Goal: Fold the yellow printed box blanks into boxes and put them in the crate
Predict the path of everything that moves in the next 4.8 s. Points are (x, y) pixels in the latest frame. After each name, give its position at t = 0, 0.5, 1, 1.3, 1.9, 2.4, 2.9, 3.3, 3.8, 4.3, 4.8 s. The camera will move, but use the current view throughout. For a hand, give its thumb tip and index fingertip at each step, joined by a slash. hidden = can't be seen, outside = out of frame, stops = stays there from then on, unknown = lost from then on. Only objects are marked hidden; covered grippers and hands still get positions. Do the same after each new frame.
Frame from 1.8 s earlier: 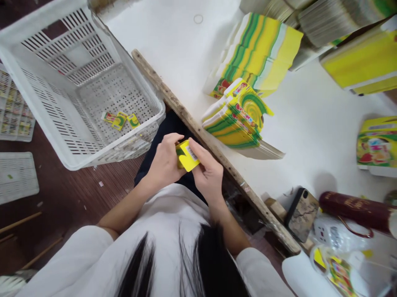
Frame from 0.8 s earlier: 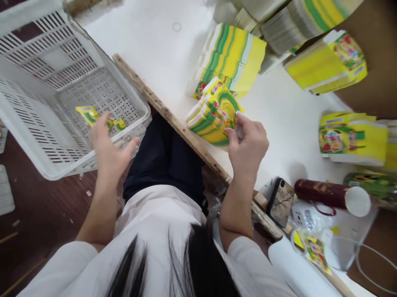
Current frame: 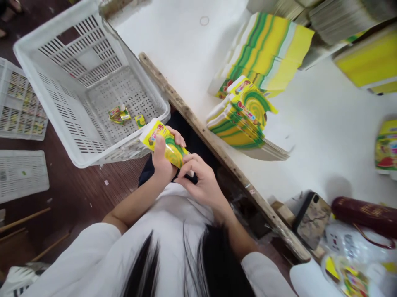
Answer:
yellow printed box: (166, 144) (185, 144) (192, 156) (195, 159) (187, 157) (164, 132) (124, 118) stops
yellow printed box: (251, 101) (251, 101) (251, 101) (251, 101) (251, 101) (251, 101) (255, 98) (169, 147) (179, 141) (178, 155) (197, 157)
left hand: (159, 134)/(173, 137) (169, 141)/(167, 127) (191, 167)/(193, 145) (192, 168)/(196, 154) (184, 167)/(188, 147) (169, 148)/(158, 123) (177, 148)/(173, 131) (176, 146)/(186, 141) (184, 153)/(180, 137) (196, 160)/(172, 116) (200, 168)/(193, 144)
right hand: (175, 177)/(180, 179) (202, 157)/(199, 157) (198, 157)/(211, 129) (198, 161)/(199, 130) (192, 169)/(186, 151) (205, 155)/(211, 132) (252, 121)/(267, 112) (182, 164)/(192, 157) (185, 159)/(189, 152) (195, 159)/(186, 158) (200, 160)/(211, 130)

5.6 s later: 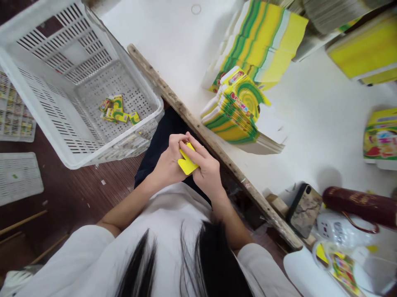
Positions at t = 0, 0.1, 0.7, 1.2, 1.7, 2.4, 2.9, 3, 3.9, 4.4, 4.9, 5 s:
yellow printed box: (188, 158) (193, 152) (189, 154) (117, 100) stops
yellow printed box: (244, 91) (244, 91) (244, 91) (244, 91) (244, 87) (172, 139) (179, 134) (183, 135) (190, 149) (196, 148) stops
left hand: (193, 161)/(189, 139) (190, 160)/(189, 139) (186, 163)/(189, 144) (146, 124)/(100, 86) (172, 136)/(166, 117) (173, 141)/(187, 130) (176, 144)/(179, 130) (180, 137)/(178, 133) (194, 164)/(190, 146) (200, 164)/(190, 138) stops
right hand: (191, 157)/(177, 141) (198, 153)/(192, 133) (189, 166)/(184, 157) (277, 124)/(306, 97) (244, 117)/(255, 104) (187, 158)/(198, 141) (180, 156)/(187, 144) (187, 152)/(189, 147) (193, 159)/(190, 148) (202, 154)/(185, 142) (209, 151)/(184, 139) (213, 150)/(188, 135)

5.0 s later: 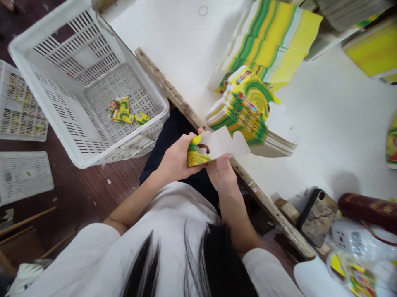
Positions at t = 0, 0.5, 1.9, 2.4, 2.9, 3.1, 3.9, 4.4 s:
yellow printed box: (203, 149) (203, 152) (203, 154) (203, 154) (202, 154) (202, 154) (202, 158) (202, 158)
left hand: (207, 166)/(199, 140) (206, 166)/(200, 141) (203, 163)/(207, 138) (202, 163)/(207, 137) (203, 164)/(206, 136) (203, 164)/(207, 136) (206, 169)/(208, 142) (205, 168)/(209, 143)
right hand: (220, 152)/(193, 137) (208, 150)/(195, 132) (212, 156)/(204, 131) (212, 153)/(210, 129) (213, 148)/(208, 134) (209, 150)/(209, 132) (206, 154)/(196, 138) (208, 152)/(195, 140)

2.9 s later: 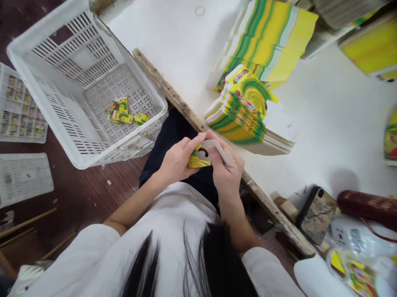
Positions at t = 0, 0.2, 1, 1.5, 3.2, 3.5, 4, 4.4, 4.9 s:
yellow printed box: (201, 153) (201, 154) (200, 157) (200, 157) (192, 145) (189, 142) (190, 143) (191, 143) (196, 153)
left hand: (202, 163)/(204, 135) (202, 163)/(205, 136) (204, 168)/(206, 141) (203, 168)/(207, 142) (200, 160)/(190, 131) (198, 157)/(185, 129) (199, 158)/(186, 131) (198, 158)/(186, 130) (198, 160)/(196, 139)
right hand: (211, 148)/(206, 133) (207, 149)/(207, 131) (204, 153)/(195, 137) (206, 151)/(193, 139) (304, 265)/(241, 200) unknown

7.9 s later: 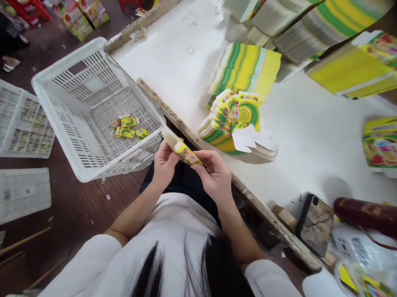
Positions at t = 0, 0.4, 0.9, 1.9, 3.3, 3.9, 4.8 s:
yellow printed box: (182, 148) (172, 167) (178, 165) (188, 163) (120, 122) (137, 120) (137, 120)
yellow printed box: (246, 114) (246, 114) (246, 114) (246, 114) (259, 110) (276, 123) (276, 123)
left hand: (176, 154)/(178, 145) (178, 185)/(164, 134) (177, 186)/(177, 157) (185, 174)/(182, 151) (151, 146)/(115, 121) (173, 155)/(169, 139) (175, 161)/(173, 148)
right hand: (189, 164)/(190, 157) (195, 164)/(185, 164) (188, 170)/(177, 169) (196, 165)/(186, 149) (228, 140)/(246, 118) (295, 115)/(302, 104) (302, 134)/(320, 126)

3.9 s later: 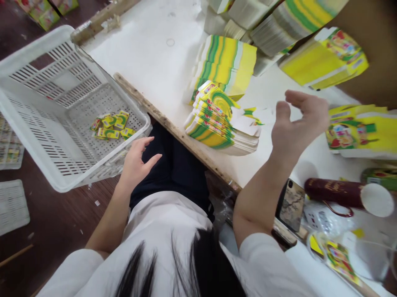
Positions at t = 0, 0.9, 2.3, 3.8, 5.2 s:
yellow printed box: (248, 116) (248, 116) (314, 95) (217, 114) (161, 175)
left hand: (160, 155)/(155, 139) (163, 161)/(160, 148) (168, 163)/(166, 152) (173, 168)/(172, 157) (164, 196)/(142, 142)
right hand: (271, 109)/(277, 98) (278, 126)/(293, 118) (309, 109)/(323, 112) (224, 135)/(231, 121) (175, 181)/(168, 181)

